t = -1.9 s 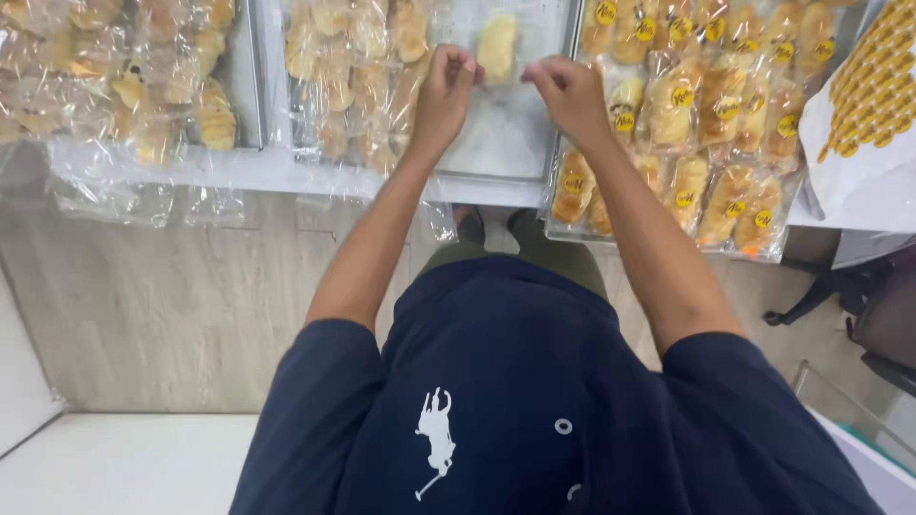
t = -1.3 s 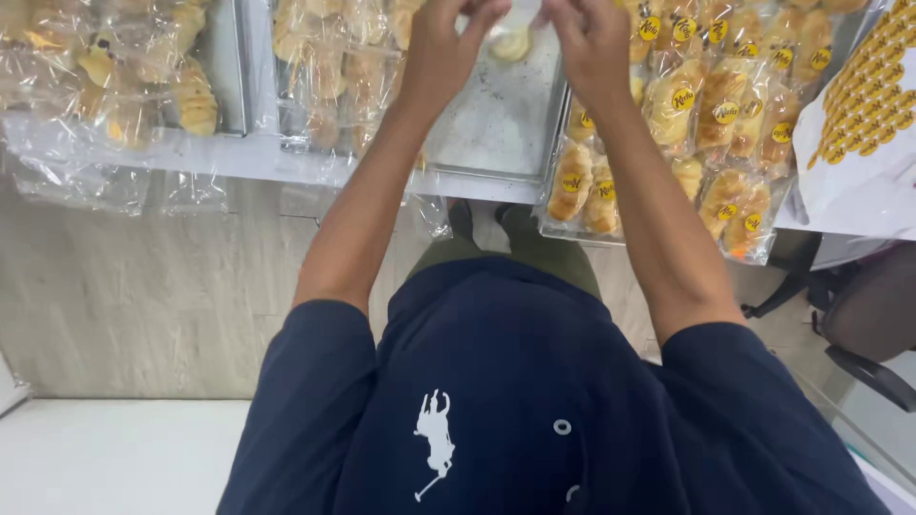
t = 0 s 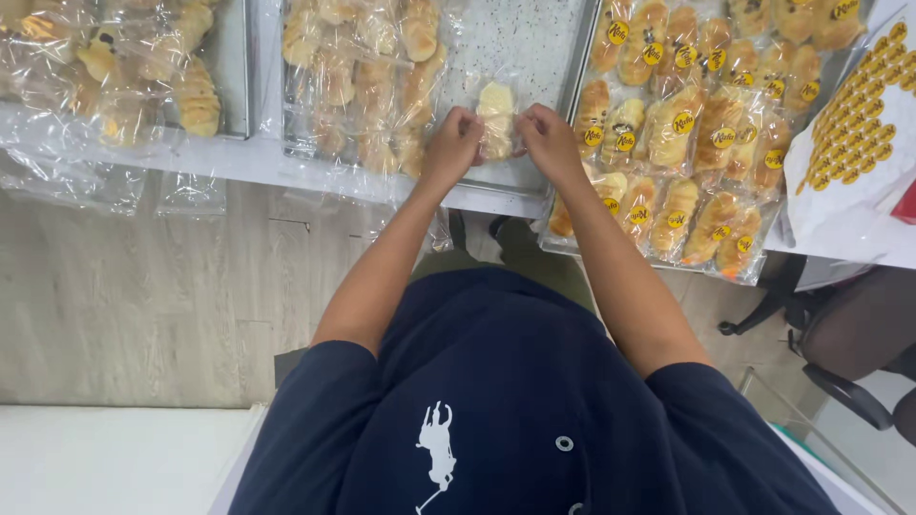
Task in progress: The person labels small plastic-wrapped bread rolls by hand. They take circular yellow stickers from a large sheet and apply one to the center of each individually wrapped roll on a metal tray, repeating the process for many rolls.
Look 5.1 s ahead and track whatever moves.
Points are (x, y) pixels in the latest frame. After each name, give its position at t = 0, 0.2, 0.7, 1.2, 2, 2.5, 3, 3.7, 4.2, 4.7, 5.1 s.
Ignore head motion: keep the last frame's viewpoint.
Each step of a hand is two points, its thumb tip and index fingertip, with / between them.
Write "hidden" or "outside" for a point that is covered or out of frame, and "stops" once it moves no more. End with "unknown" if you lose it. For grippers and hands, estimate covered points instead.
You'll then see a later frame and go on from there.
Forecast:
pale wrapped bread roll: (495, 119) (497, 123) (525, 105) (623, 105) (637, 110) (626, 116) stops
left hand: (481, 120)/(480, 125) (482, 125)/(478, 128) (525, 114)/(516, 94) (617, 140)/(629, 145) (641, 150)/(651, 108) (368, 177)/(365, 153) (288, 184)/(294, 163) (518, 178)/(538, 171) (636, 153)/(641, 116) (681, 153)/(687, 117) (681, 168)/(677, 127)
right hand: (518, 118)/(513, 130) (520, 123)/(523, 124) (564, 103)/(558, 102) (694, 160)/(687, 143) (702, 188)/(687, 192) (508, 143)/(500, 121) outside (663, 186)/(660, 174) (792, 190)/(785, 189) (790, 129)/(780, 116) (761, 119)/(764, 133)

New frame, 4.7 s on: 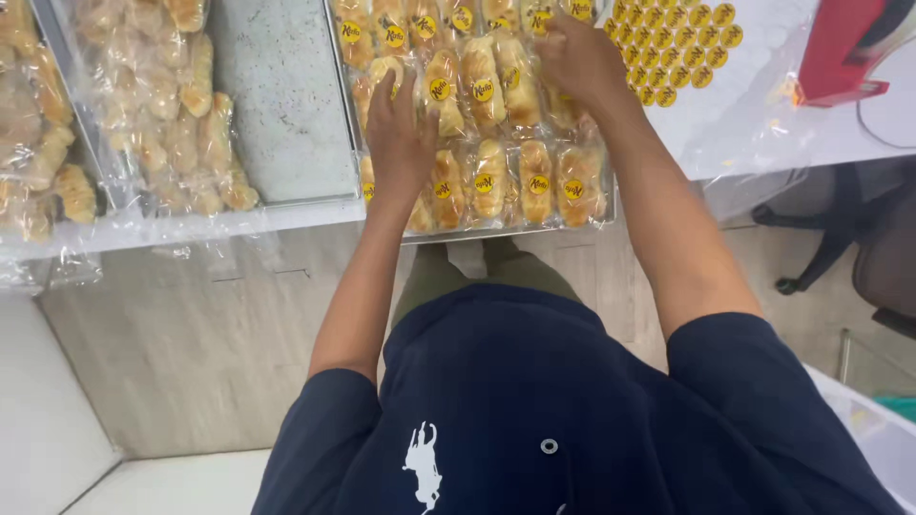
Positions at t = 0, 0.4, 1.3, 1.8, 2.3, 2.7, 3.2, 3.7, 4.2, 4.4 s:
pale wrapped bread roll: (386, 80) (386, 80) (386, 80) (386, 80) (386, 80) (386, 80) (386, 80) (380, 106) (324, 108) (317, 107)
wrapped bread roll with yellow sticker: hidden hidden (552, 101) (497, 78) (559, 86) (616, 49) (569, 34) (464, 66) (389, 89) (389, 89)
left hand: (432, 111)/(413, 76) (456, 125)/(429, 88) (358, 139)/(356, 118) (344, 132)/(343, 97) (403, 129)/(385, 84) (415, 85)/(394, 50) (318, 113)/(304, 95) (396, 138)/(370, 112) (334, 135)/(309, 115) (319, 134)/(293, 111)
right hand: (544, 47)/(544, 36) (536, 46)/(545, 59) (609, 53)/(639, 74) (544, 42)/(577, 86) (610, 67)/(627, 118) (678, 16)/(704, 63) (607, 2)/(630, 11) (484, 34)/(514, 39) (414, 78)/(411, 78) (446, 66)/(440, 67)

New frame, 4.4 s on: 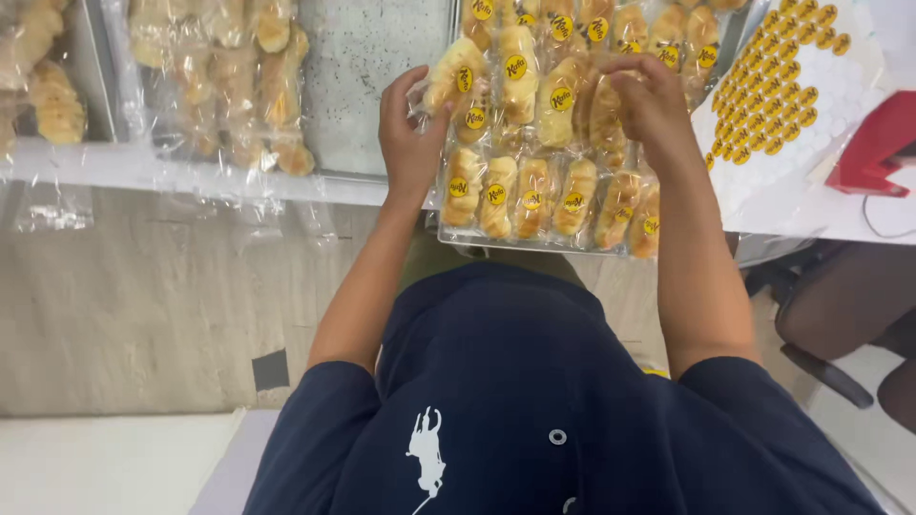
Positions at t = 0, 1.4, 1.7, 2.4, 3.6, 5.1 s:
pale wrapped bread roll: (454, 74) (674, 86) (687, 57) hidden hidden hidden
golden wrapped bread roll: hidden hidden hidden outside (483, 115) (464, 85)
left hand: (446, 106)/(428, 72) (674, 96)/(703, 63) (663, 86)/(692, 37) (298, 210)/(311, 191) (440, 66)/(464, 75) outside
right hand: (613, 74)/(605, 73) (701, 91)/(699, 80) (743, 54)/(728, 75) outside (501, 174)/(489, 171) (570, 101)/(564, 117)

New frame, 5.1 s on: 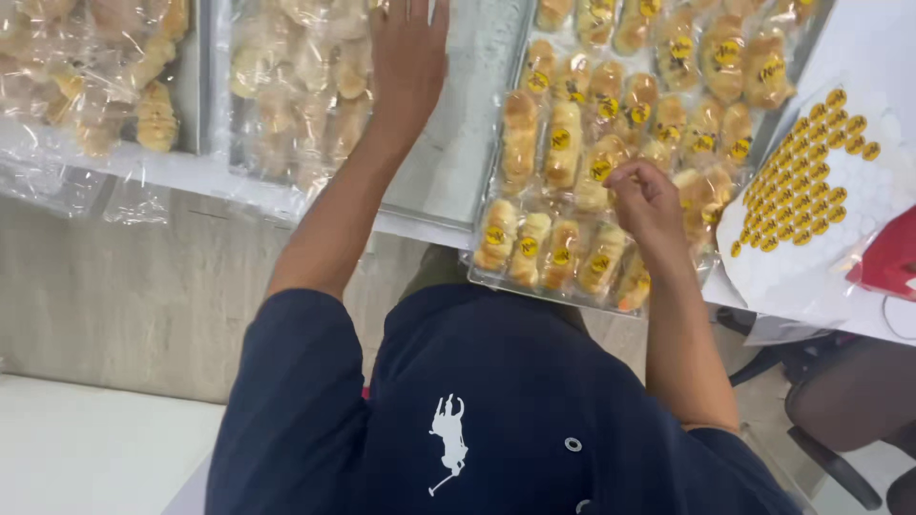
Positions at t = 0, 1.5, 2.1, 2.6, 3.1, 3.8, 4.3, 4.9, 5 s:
ridged browned wrapped bread roll: hidden hidden hidden hidden (587, 279) (461, 253) (367, 234) (410, 204) (423, 213)
left hand: (423, 46)/outside (384, 80)/(392, 39) (380, 92)/(369, 24) unknown
right hand: (615, 172)/(607, 185) (628, 27)/(616, 33) (575, 42)/(577, 41) (653, 135)/(647, 123) (573, 217)/(575, 208) (430, 200)/(416, 208) (596, 107)/(565, 109) (427, 159)/(430, 166) (435, 160)/(442, 171)

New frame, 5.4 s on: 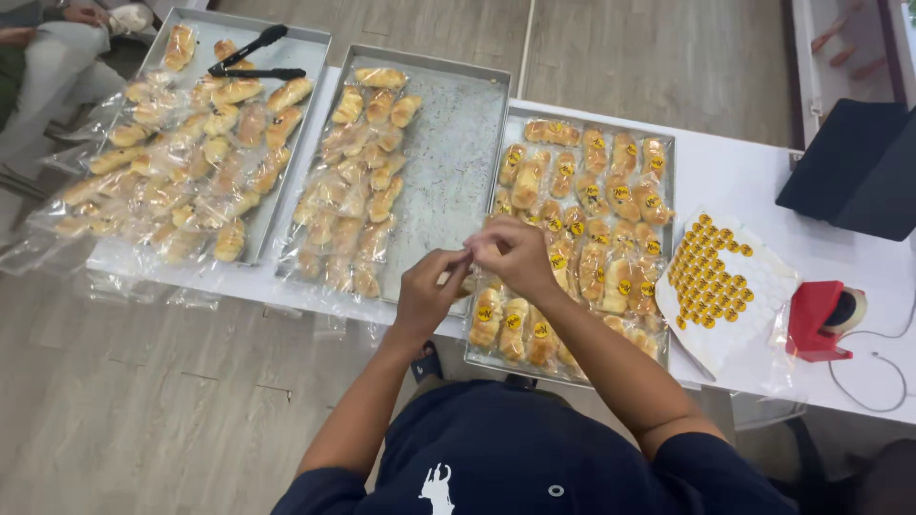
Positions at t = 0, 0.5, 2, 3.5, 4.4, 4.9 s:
ridged browned wrapped bread roll: (467, 278) (457, 259) (413, 216) (437, 260) (589, 206) (601, 166)
left hand: (470, 262)/(472, 257) (451, 248)/(452, 247) (396, 225)/(402, 228) (426, 268)/(420, 244) (521, 208)/(506, 167) (585, 171)/(574, 155)
right hand: (471, 248)/(469, 241) (483, 291)/(482, 278) (432, 233)/(430, 235) (451, 260)/(454, 259) (586, 202)/(594, 219) (615, 159)/(603, 173)

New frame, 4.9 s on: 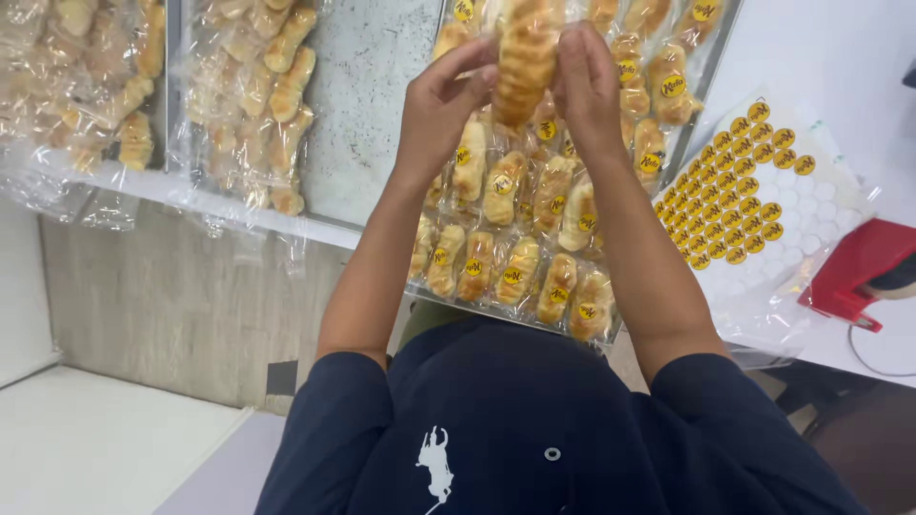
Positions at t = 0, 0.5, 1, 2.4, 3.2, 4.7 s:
ridged browned wrapped bread roll: (525, 60) (574, 41) (529, 85) (433, 79) hidden hidden
left hand: (496, 72)/(491, 32) (538, 45)/(521, 6) unknown
right hand: (564, 38)/(550, 59) (621, 27)/(618, 13) (569, 36)/(589, 75) (285, 43)/(281, 1) unknown

